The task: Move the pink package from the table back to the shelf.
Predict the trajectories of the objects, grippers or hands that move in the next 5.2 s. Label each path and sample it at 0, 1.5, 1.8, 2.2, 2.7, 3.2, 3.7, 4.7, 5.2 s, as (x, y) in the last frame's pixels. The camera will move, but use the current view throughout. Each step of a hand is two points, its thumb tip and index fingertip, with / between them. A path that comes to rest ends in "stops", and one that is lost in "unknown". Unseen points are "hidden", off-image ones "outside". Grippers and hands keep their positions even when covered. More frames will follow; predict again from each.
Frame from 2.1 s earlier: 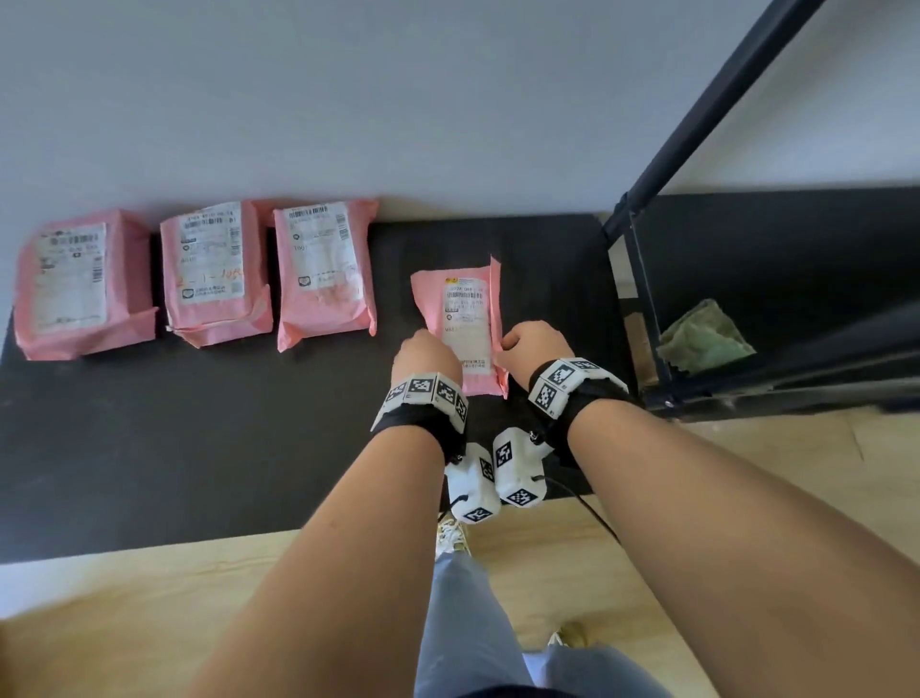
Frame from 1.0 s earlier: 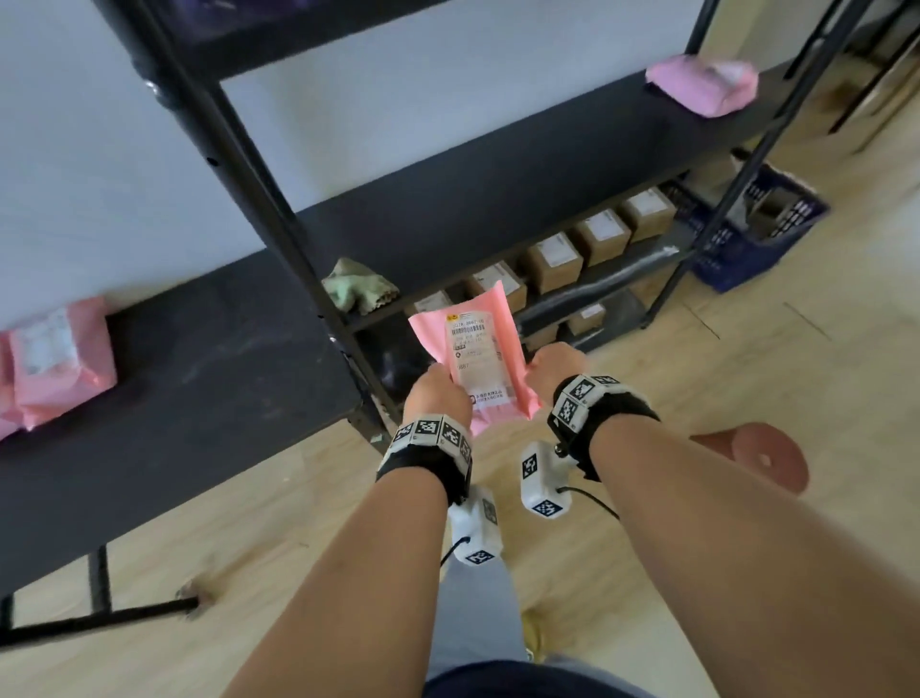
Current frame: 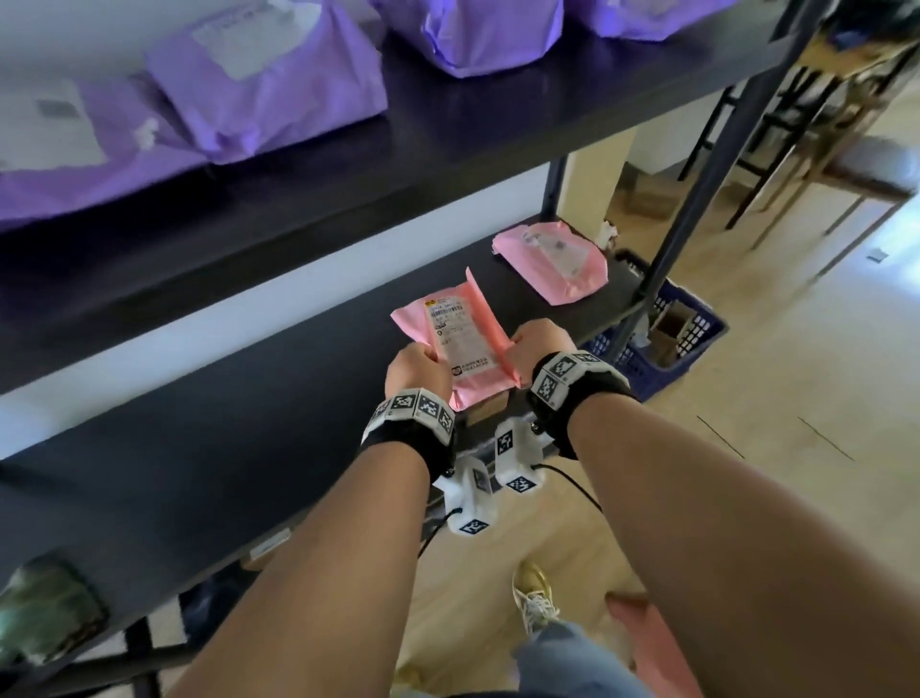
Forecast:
pink package: (457, 337) (470, 298) stops
pink package: outside outside outside outside outside outside outside outside (189, 649)
left hand: (435, 362)/(445, 369) outside outside outside outside outside outside outside (168, 644)/(182, 643)
right hand: (517, 352)/(510, 360) (191, 635)/(182, 607) outside outside outside outside outside outside (262, 650)/(272, 657)

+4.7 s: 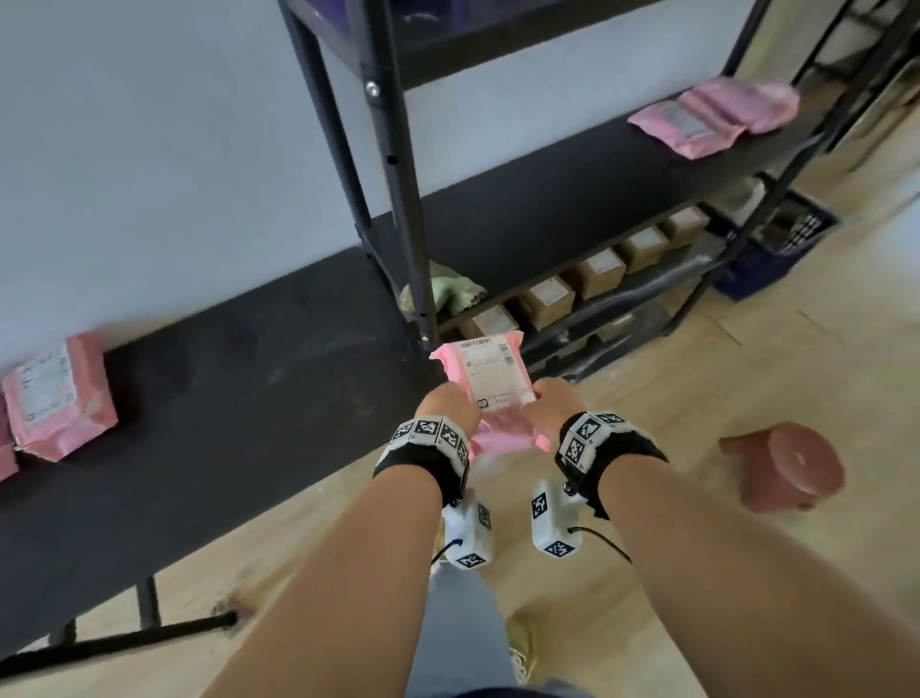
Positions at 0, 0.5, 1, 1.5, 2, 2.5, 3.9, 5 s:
pink package: (490, 386) (608, 264) (635, 190) (614, 152) (619, 145) stops
pink package: (57, 394) (57, 394) (57, 394) (57, 394) (57, 394) (57, 394) (57, 394) (92, 384)
left hand: (474, 404)/(471, 405) (589, 260)/(585, 270) (632, 179)/(627, 189) (633, 155)/(622, 159) (632, 171)/(606, 166) (552, 310)/(522, 305) (83, 472)/(83, 466) (60, 412)/(79, 416)
right hand: (527, 406)/(528, 409) (640, 272)/(637, 285) (681, 182)/(676, 187) (668, 136)/(661, 134) (659, 138)/(663, 124) (589, 264)/(567, 244) (149, 394)/(138, 379) (126, 391)/(137, 393)

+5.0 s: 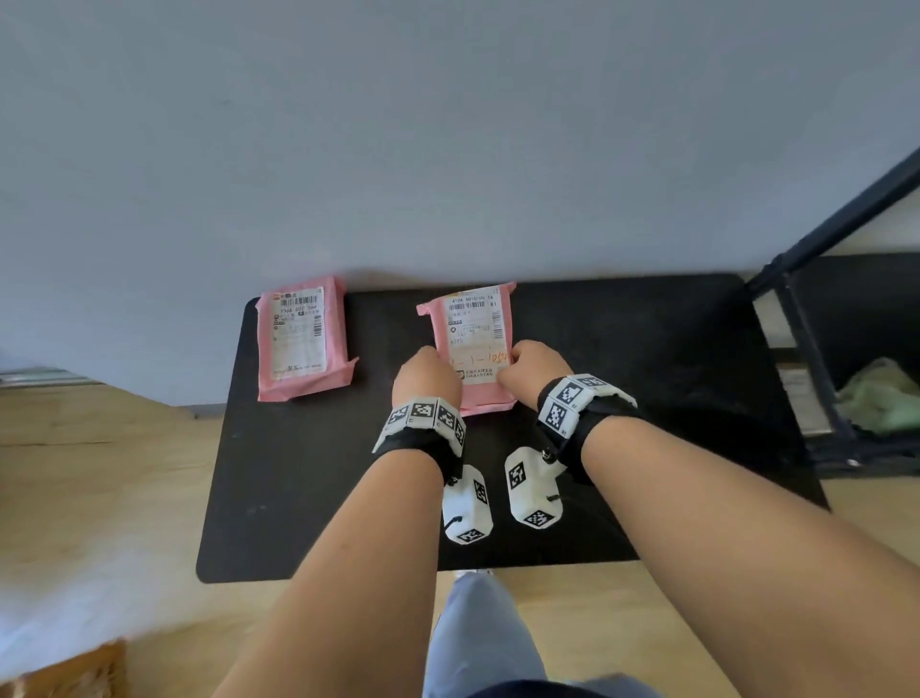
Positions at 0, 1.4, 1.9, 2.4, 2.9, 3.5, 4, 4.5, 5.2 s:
pink package: (473, 345) outside outside outside outside stops
left hand: (439, 365)/(445, 371) outside outside outside outside outside/(756, 642) (544, 634)/(512, 598) (368, 514)/(347, 492) (263, 371)/(274, 375)
right hand: (507, 371)/(508, 373) outside outside outside outside outside/(892, 559) (624, 518)/(590, 479) (438, 422)/(421, 392) (323, 353)/(337, 360)

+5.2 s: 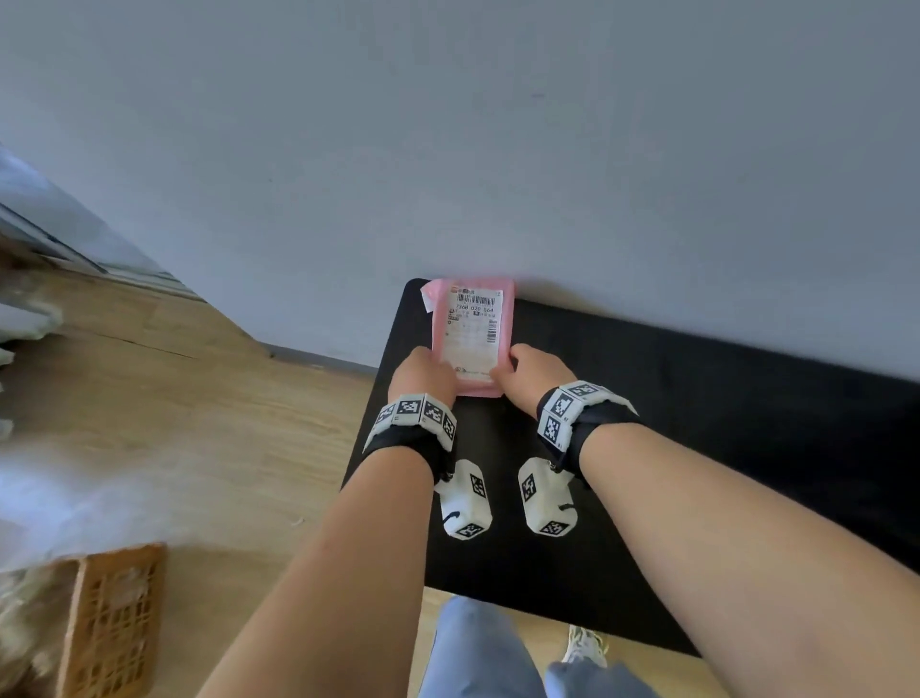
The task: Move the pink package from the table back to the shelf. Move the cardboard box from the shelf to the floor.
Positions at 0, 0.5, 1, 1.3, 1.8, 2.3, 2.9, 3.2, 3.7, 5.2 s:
pink package: (471, 334) (554, 372) (877, 639) outside outside outside outside outside outside hidden
left hand: (434, 365)/(439, 370) (515, 402)/(522, 405) (865, 694)/outside outside outside outside outside outside outside outside
right hand: (498, 363)/(508, 374) (585, 420)/(591, 412) outside outside outside outside outside outside outside outside

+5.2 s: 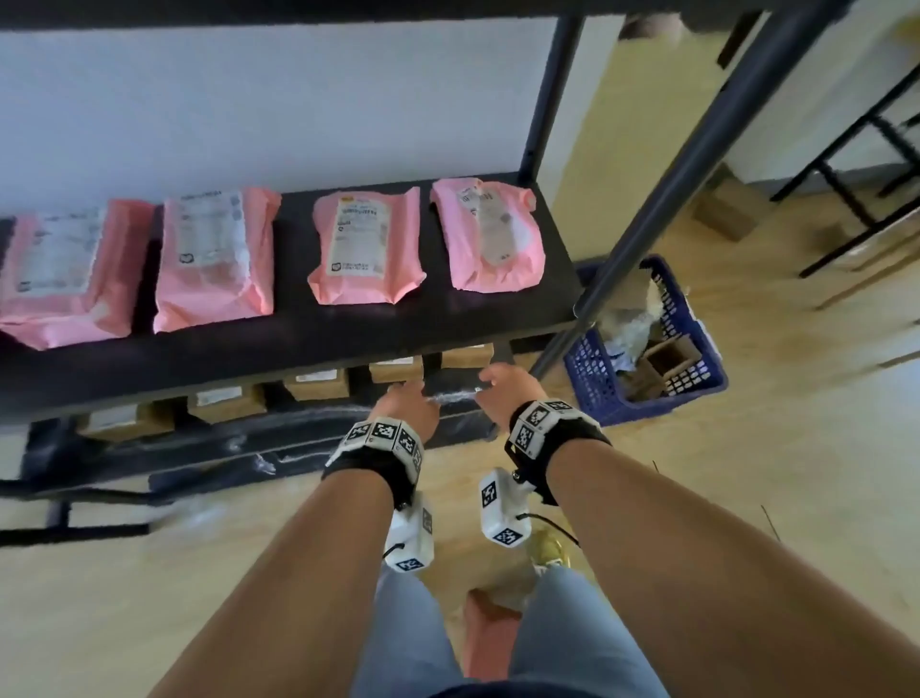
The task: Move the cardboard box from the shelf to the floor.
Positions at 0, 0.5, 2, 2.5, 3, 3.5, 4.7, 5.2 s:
cardboard box with label: (467, 354) (467, 354) (447, 381) (413, 453) (411, 477) (408, 486) (406, 499) (406, 499)
left hand: (430, 399)/(417, 384) (455, 386)/(440, 374) (428, 396)/(422, 392) (401, 475)/(390, 463) (399, 492)/(392, 481) (391, 491)/(393, 489) (352, 484)/(360, 476) (360, 406)/(360, 385)
right hand: (484, 392)/(482, 375) (488, 385)/(490, 364) (465, 384)/(475, 378) (430, 460)/(438, 442) (422, 471)/(428, 464) (415, 476)/(421, 473) (396, 481)/(396, 470) (403, 403)/(413, 391)

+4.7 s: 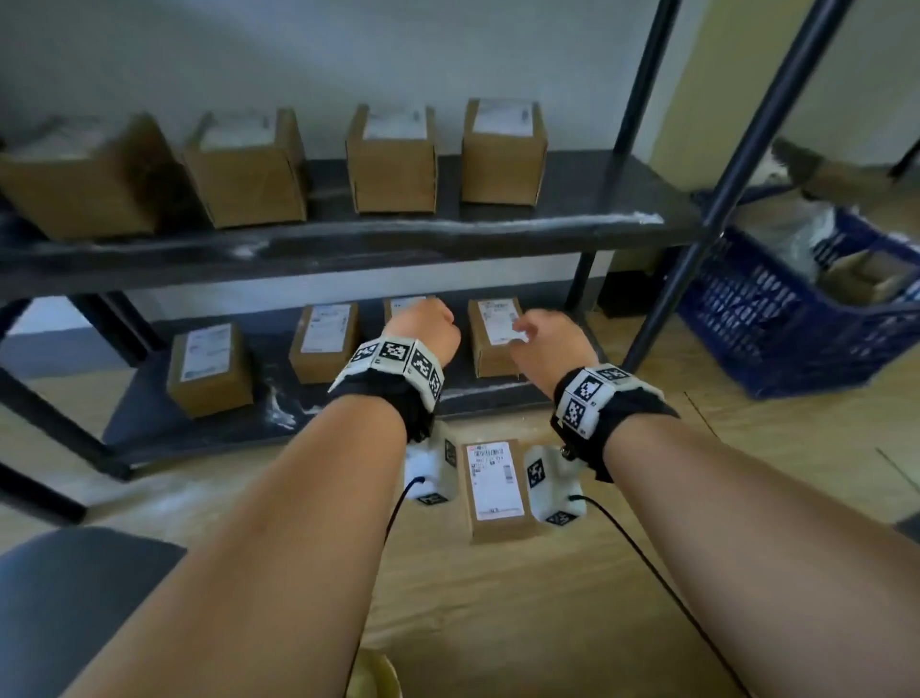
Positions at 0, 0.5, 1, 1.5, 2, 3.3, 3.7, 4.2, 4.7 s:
cardboard box with label: (503, 150) (503, 150) (503, 148) (499, 158) (417, 331) (419, 493) stops
left hand: (445, 324)/(455, 326) (477, 135)/(473, 123) (477, 137)/(482, 144) (447, 133)/(448, 158) (371, 365)/(373, 367) (367, 454)/(361, 442) (339, 305)/(344, 306) (349, 158)/(337, 155) (362, 141)/(363, 159)
right hand: (518, 339)/(514, 333) (546, 149)/(555, 153) (540, 121)/(535, 162) (537, 109)/(549, 158) (430, 330)/(457, 338) (436, 429)/(440, 435) (437, 293)/(431, 299) (431, 140)/(440, 136) (418, 126)/(423, 160)

